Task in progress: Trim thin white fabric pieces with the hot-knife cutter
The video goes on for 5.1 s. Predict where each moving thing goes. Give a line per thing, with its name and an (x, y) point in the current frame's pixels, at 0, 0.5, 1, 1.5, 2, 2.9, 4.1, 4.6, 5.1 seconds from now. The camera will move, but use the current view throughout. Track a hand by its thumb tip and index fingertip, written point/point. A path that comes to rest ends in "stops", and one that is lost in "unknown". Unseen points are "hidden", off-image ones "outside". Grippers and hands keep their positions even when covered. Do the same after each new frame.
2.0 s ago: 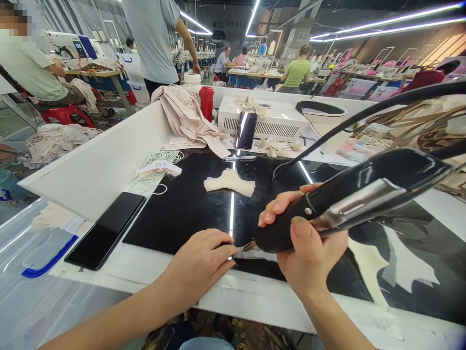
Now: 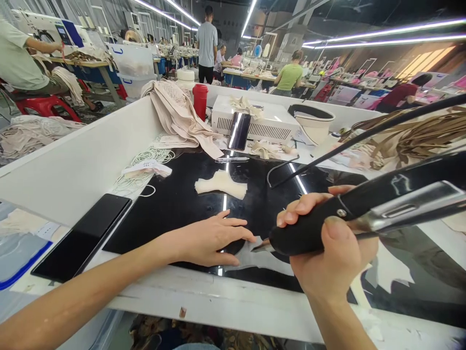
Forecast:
black hot-knife cutter: (375, 209) (386, 241) (379, 219) (363, 204) (367, 223) (411, 215) (381, 212) (407, 236) (427, 219)
thin translucent white fabric piece: (255, 256) (257, 256) (260, 256) (259, 259) (252, 259) (243, 237) (243, 243) (245, 244) (257, 248)
left hand: (237, 265)/(262, 246) (239, 278)/(262, 244) (241, 279)/(260, 243) (243, 285)/(258, 245) (245, 289)/(259, 244) (222, 222)/(229, 231) (246, 275)/(256, 238) (245, 271)/(253, 239) (241, 271)/(249, 262)
right hand: (317, 211)/(331, 193) (348, 245)/(355, 214) (335, 218)/(349, 198) (308, 211)/(325, 195) (317, 235)/(326, 209) (343, 214)/(360, 196) (315, 218)/(329, 201) (333, 240)/(344, 215) (354, 217)/(377, 203)

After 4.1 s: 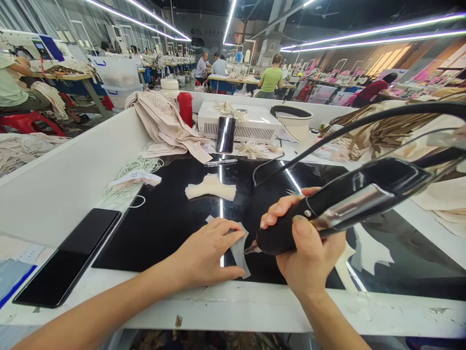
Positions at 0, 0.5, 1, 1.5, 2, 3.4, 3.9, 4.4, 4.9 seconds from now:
black hot-knife cutter: (346, 202) (366, 220) (384, 204) (357, 209) (363, 213) (359, 219) (359, 229) (389, 219) (394, 225)
thin translucent white fabric piece: (237, 244) (239, 245) (251, 248) (252, 249) (251, 250) (250, 252) stops
left hand: (242, 277)/(249, 238) (240, 273)/(246, 239) (237, 273)/(244, 263) (237, 277)/(247, 268) (237, 278)/(247, 270) (233, 278)/(249, 270) (236, 288)/(248, 272) (240, 286)/(242, 272) (249, 289)/(257, 274)
right hand: (292, 214)/(305, 196) (308, 232)/(318, 208) (327, 209)/(345, 194) (299, 218)/(313, 199) (302, 223)/(316, 204) (300, 233)/(311, 208) (298, 244)/(306, 216) (324, 232)/(335, 209) (332, 230)/(346, 211)

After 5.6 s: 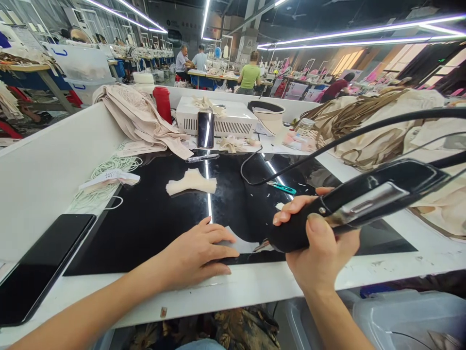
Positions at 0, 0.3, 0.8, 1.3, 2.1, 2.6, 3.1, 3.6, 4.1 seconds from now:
black hot-knife cutter: (355, 203) (351, 202) (320, 206) (327, 203) (323, 185) (329, 151) stops
thin translucent white fabric piece: (237, 243) (235, 244) (227, 244) (229, 245) (228, 249) (213, 231) (198, 183) (190, 179) hidden
left hand: (229, 273)/(238, 260) (222, 244)/(233, 239) (217, 237)/(224, 227) (218, 239)/(224, 228) (219, 239)/(217, 244) (213, 219)/(211, 221) (194, 175)/(193, 166) (188, 176)/(188, 167) (226, 217)/(225, 218)
right hand: (304, 208)/(319, 194) (305, 207)/(318, 191) (280, 210)/(296, 193) (286, 209)/(299, 192) (286, 210)/(304, 187) (225, 224)/(220, 219) (200, 179)/(201, 178) (190, 201)/(188, 200) (311, 243)/(301, 240)

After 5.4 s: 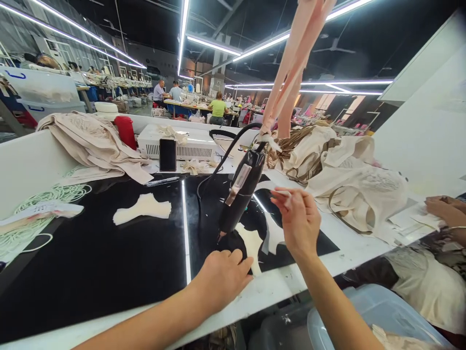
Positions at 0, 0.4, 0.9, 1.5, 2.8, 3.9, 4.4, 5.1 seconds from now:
thin translucent white fabric piece: (282, 197) (276, 274) (203, 303) (166, 291) (159, 273) stops
thin translucent white fabric piece: hidden hidden hidden hidden (274, 233) (257, 262) (203, 302) (196, 265)
left hand: (249, 277)/(248, 263) (236, 258)/(246, 262) (211, 269)/(207, 271) (170, 265)/(168, 267) (164, 237)/(164, 235) (167, 239)/(171, 236) (198, 299)/(198, 306) (174, 268)/(169, 281)
right hand: (294, 192)/(285, 195) (298, 244)/(280, 254) (230, 271)/(224, 259) (199, 276)/(200, 284) (279, 248)/(276, 248) (271, 244)/(266, 260) (217, 264)/(208, 288) (220, 255)/(220, 273)

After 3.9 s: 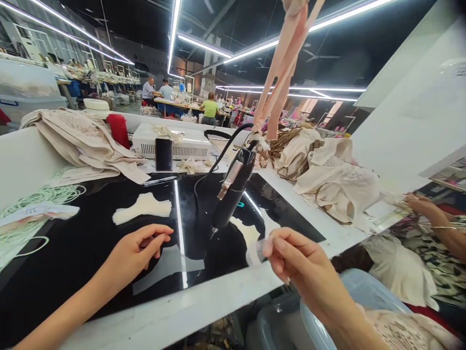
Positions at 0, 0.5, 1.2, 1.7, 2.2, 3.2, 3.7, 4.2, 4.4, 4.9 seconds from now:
thin translucent white fabric piece: (258, 253) (210, 293) (201, 260) (190, 260) (191, 259) (194, 250) (191, 267) (193, 285) (206, 268) (186, 289)
left hand: (170, 237)/(172, 235) (207, 290)/(206, 297) (182, 262)/(176, 276) (168, 251)/(156, 273) (165, 253)/(160, 265) (164, 256)/(157, 265) (165, 263)/(159, 268) (187, 287)/(189, 293) (197, 278)/(192, 247) (191, 281)/(179, 290)
right hand: (272, 235)/(267, 250) (224, 255)/(215, 279) (225, 248)/(224, 266) (217, 252)/(221, 276) (213, 259)/(218, 276) (224, 263)/(222, 266) (222, 270)/(221, 279) (186, 293)/(187, 275) (197, 268)/(195, 278) (222, 256)/(220, 244)

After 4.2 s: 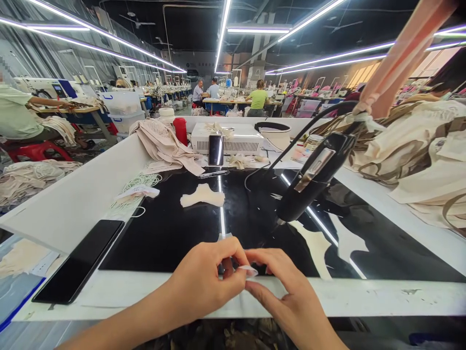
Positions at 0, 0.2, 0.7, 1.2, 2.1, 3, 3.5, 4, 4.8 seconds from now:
thin translucent white fabric piece: (226, 239) (226, 239) (226, 239) (226, 239) (228, 248) (230, 250) (233, 247) (233, 245) (240, 255)
thin translucent white fabric piece: (248, 272) (261, 260) (240, 271) (236, 251) (231, 252) (232, 254) (235, 250) (234, 248) (241, 259)
left hand: (243, 271)/(245, 277) (255, 266)/(247, 236) (249, 267)/(237, 272) (232, 248)/(228, 251) (221, 257)/(217, 264) (221, 255)/(217, 263) (230, 257)/(233, 261) (236, 258)/(237, 259) (237, 262)/(237, 263)
right hand: (244, 276)/(242, 261) (254, 257)/(250, 266) (280, 253)/(276, 241) (245, 249)/(244, 257) (241, 250)/(237, 251) (243, 253)/(239, 254) (242, 255)/(239, 259) (243, 256)/(240, 258) (257, 253)/(254, 252)

